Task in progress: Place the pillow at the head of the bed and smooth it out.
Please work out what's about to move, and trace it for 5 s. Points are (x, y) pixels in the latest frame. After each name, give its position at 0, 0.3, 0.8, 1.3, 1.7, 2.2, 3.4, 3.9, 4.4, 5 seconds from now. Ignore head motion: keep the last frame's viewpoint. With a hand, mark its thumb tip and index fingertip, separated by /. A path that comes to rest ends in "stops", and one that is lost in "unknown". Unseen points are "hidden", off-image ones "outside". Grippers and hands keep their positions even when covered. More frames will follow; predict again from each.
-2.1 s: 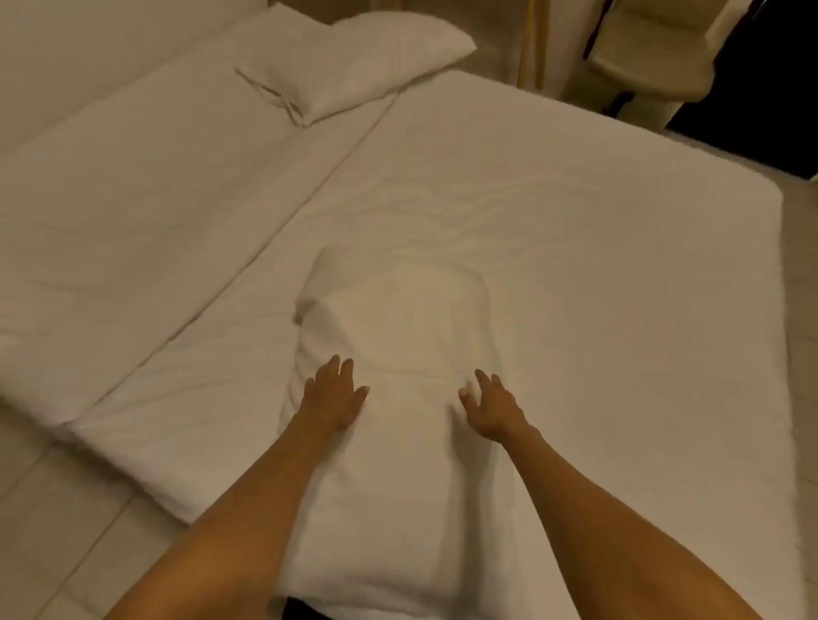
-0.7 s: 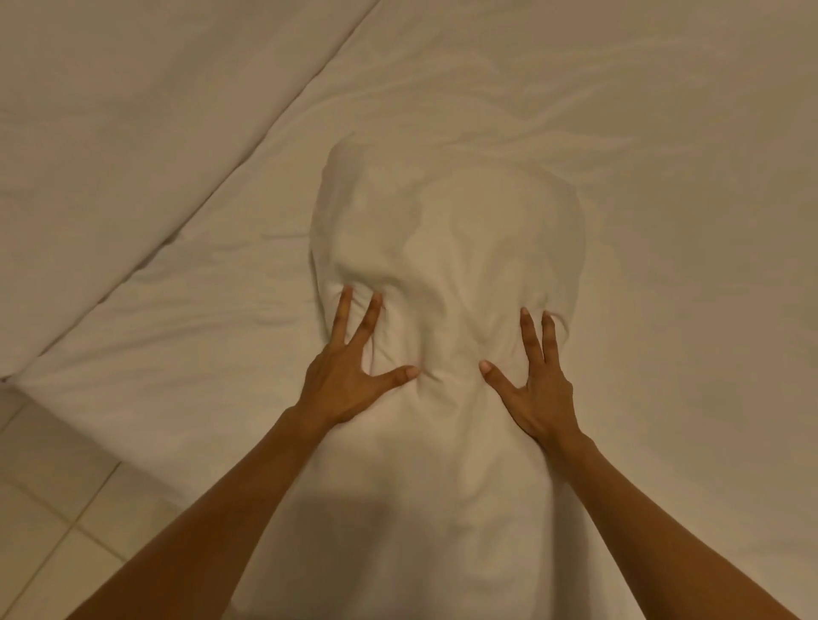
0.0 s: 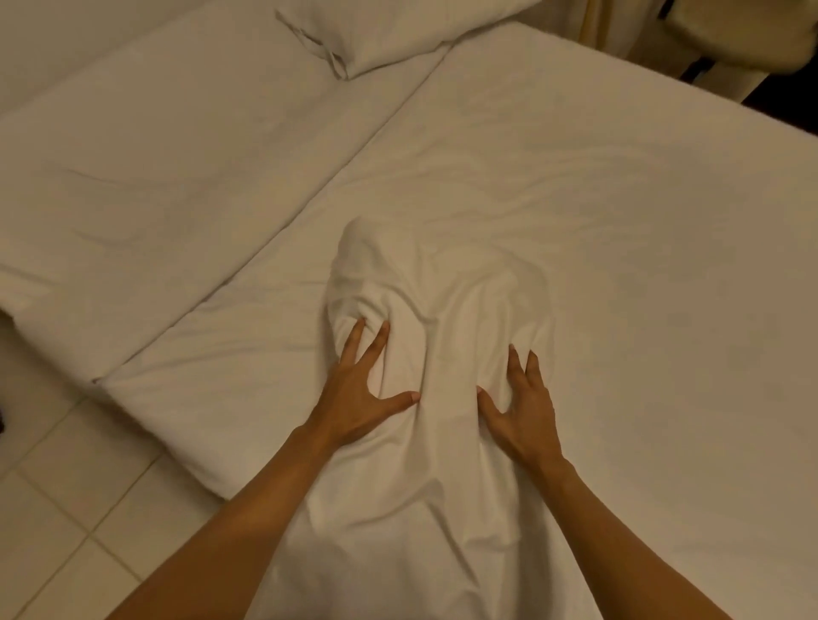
white pillow: (432, 435) (427, 479) (140, 523) outside outside outside (27, 114) (52, 137) stops
left hand: (419, 394)/(383, 317) (393, 440)/(328, 338) outside outside outside outside outside (10, 85)/(10, 55) outside outside
right hand: (477, 387)/(513, 345) (477, 420)/(519, 348) (175, 377)/(261, 227) outside outside outside (18, 78)/(82, 75) (47, 112)/(104, 103) (22, 48)/(38, 27) (104, 63)/(118, 47)

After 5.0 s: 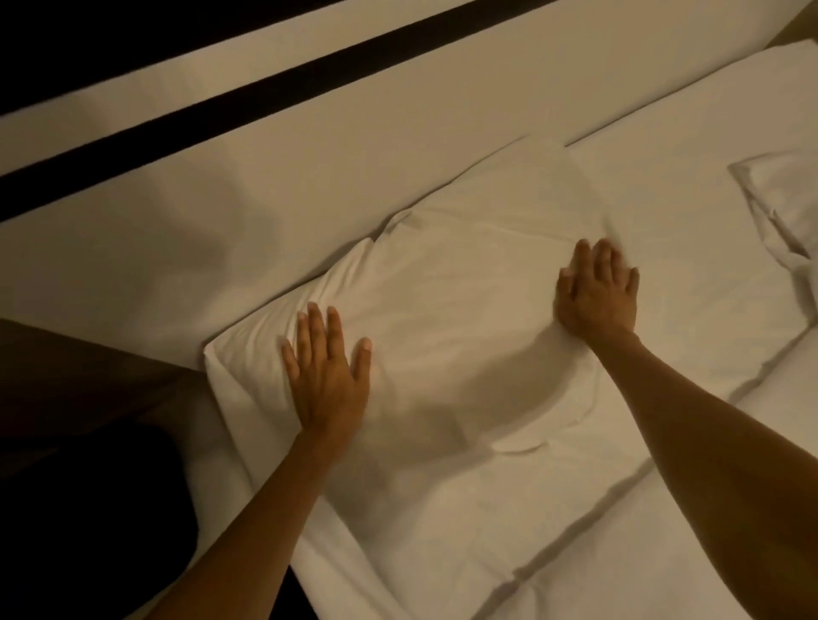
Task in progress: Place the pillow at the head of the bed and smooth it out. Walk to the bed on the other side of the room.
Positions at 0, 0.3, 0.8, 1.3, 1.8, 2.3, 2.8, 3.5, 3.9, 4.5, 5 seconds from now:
left hand: (363, 343)/(327, 313) (418, 277)/(382, 247) (374, 345)/(340, 313) (489, 434)/(447, 391) (447, 416)/(408, 367) (366, 373)/(337, 328) (384, 344)/(333, 277) unknown
right hand: (569, 273)/(589, 244) (471, 233)/(475, 198) (567, 270)/(578, 240) (499, 333)/(497, 295) (579, 304)/(600, 267) (568, 328)/(591, 294) (707, 372)/(744, 313) unknown

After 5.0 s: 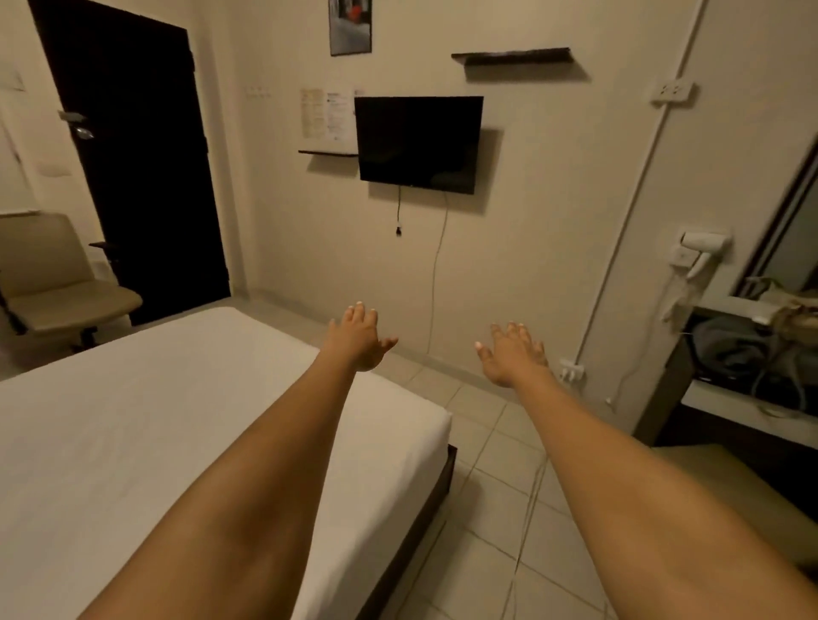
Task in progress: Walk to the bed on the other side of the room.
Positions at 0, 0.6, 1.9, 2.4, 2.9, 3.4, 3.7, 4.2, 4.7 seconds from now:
left hand: (394, 336)/(371, 306) (479, 281)/(465, 262) (498, 237)/(485, 229) (453, 223)/(439, 217) (410, 216)/(395, 210) (358, 212)/(343, 206) (337, 202)/(323, 196) (300, 199)/(286, 194) (267, 193)/(253, 188)
right hand: (478, 343)/(495, 323) (539, 292)/(555, 283) (534, 237)/(539, 232) (481, 222)/(482, 218) (425, 212)/(422, 207) (375, 206)/(370, 202) (352, 199)/(349, 195) (315, 196)/(312, 192) (283, 191)/(279, 186)

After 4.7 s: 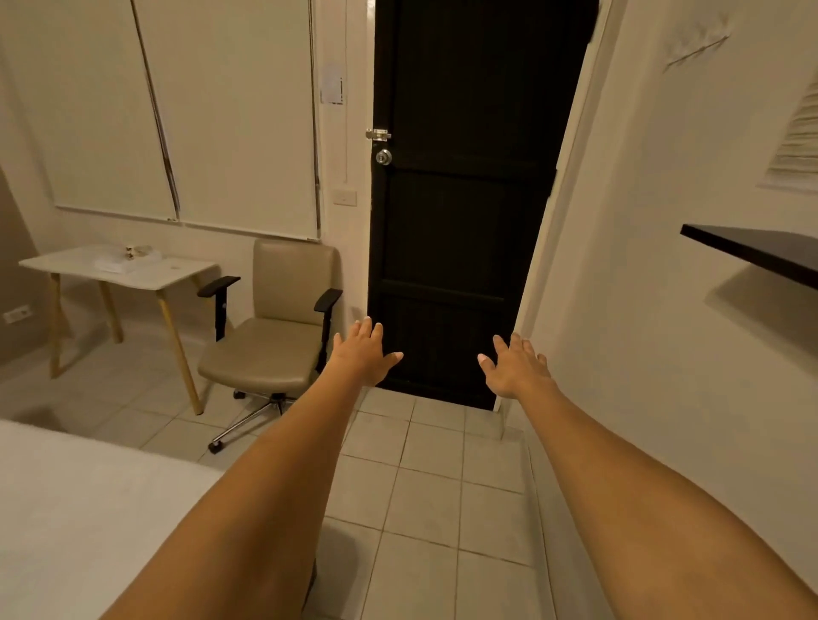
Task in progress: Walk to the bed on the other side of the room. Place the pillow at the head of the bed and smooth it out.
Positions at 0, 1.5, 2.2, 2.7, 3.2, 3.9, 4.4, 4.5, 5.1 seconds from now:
left hand: (400, 353)/(380, 319) (295, 253)/(272, 244) (164, 254)/(130, 249) (88, 260)/(50, 259) (9, 276)/outside outside outside outside outside
right hand: (482, 356)/(498, 332) (322, 242)/(322, 235) (204, 237)/(201, 231) (130, 240)/(124, 236) (46, 253)/(36, 249) outside outside outside outside

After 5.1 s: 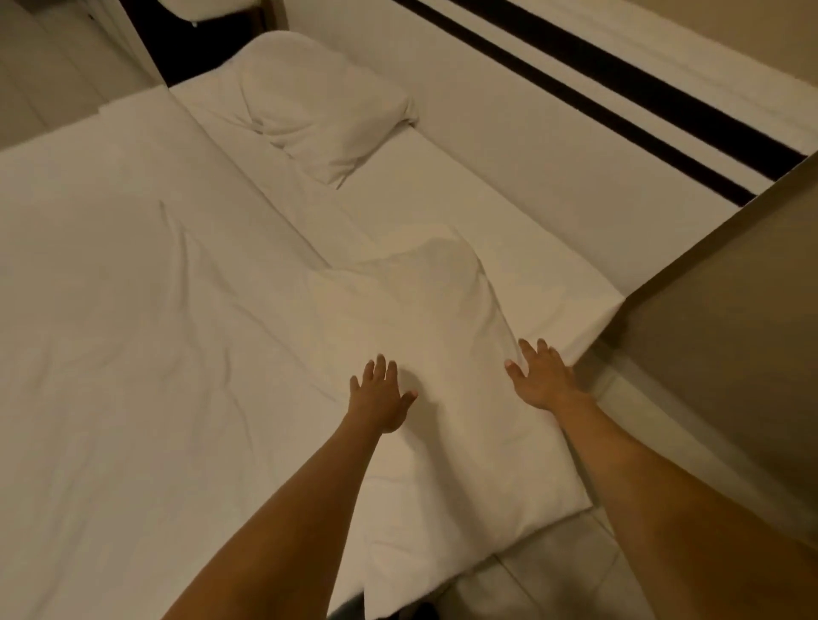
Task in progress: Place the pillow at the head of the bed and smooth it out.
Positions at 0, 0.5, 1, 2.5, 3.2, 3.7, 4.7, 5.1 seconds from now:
white pillow: (447, 409) (447, 409) (447, 409) (431, 377) (453, 293) (475, 204) (465, 180) (463, 196)
left hand: (413, 388)/(389, 357) (395, 385)/(364, 364) (391, 381)/(350, 355) (413, 378)/(372, 335) (426, 294)/(387, 246) (449, 217)/(405, 169) (455, 208)/(418, 190) (454, 225)/(417, 208)
right hand: (507, 360)/(523, 339) (478, 347)/(493, 334) (480, 340)/(492, 323) (460, 350)/(471, 321) (487, 264)/(491, 224) (499, 188)/(504, 153) (473, 171)/(468, 146) (473, 189)/(473, 166)

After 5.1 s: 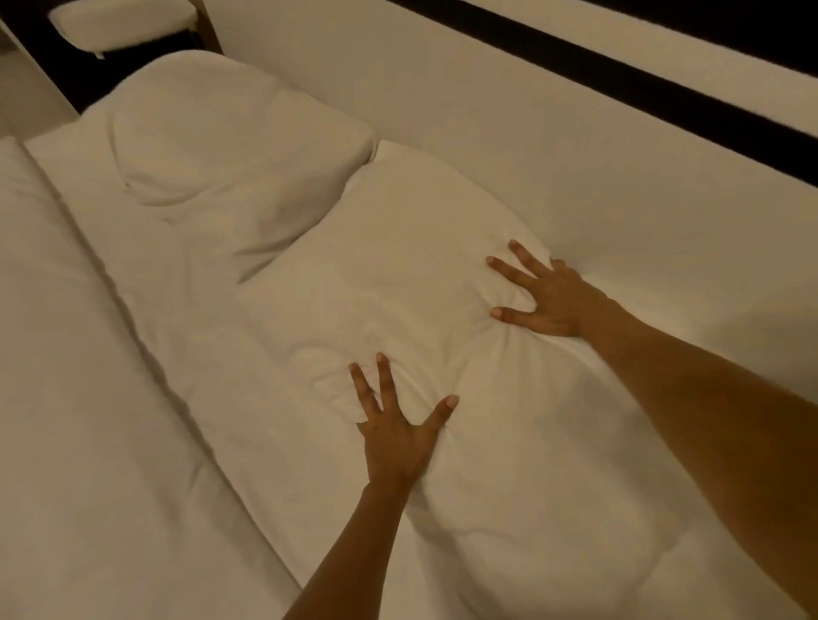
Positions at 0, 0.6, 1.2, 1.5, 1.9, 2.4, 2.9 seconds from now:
white pillow: (473, 371) (509, 352) stops
left hand: (455, 398)/(380, 352) (450, 296)/(428, 263) (368, 297)/(360, 259) (480, 250)/(475, 212) (497, 271)/(501, 244) (450, 324)/(450, 291) (387, 362)/(380, 318)
right hand: (494, 311)/(491, 257) (541, 285)/(563, 247) (598, 359)/(629, 332) (552, 310)/(583, 279) (598, 363)/(628, 335) (524, 372)/(561, 341) (501, 469)/(541, 439)

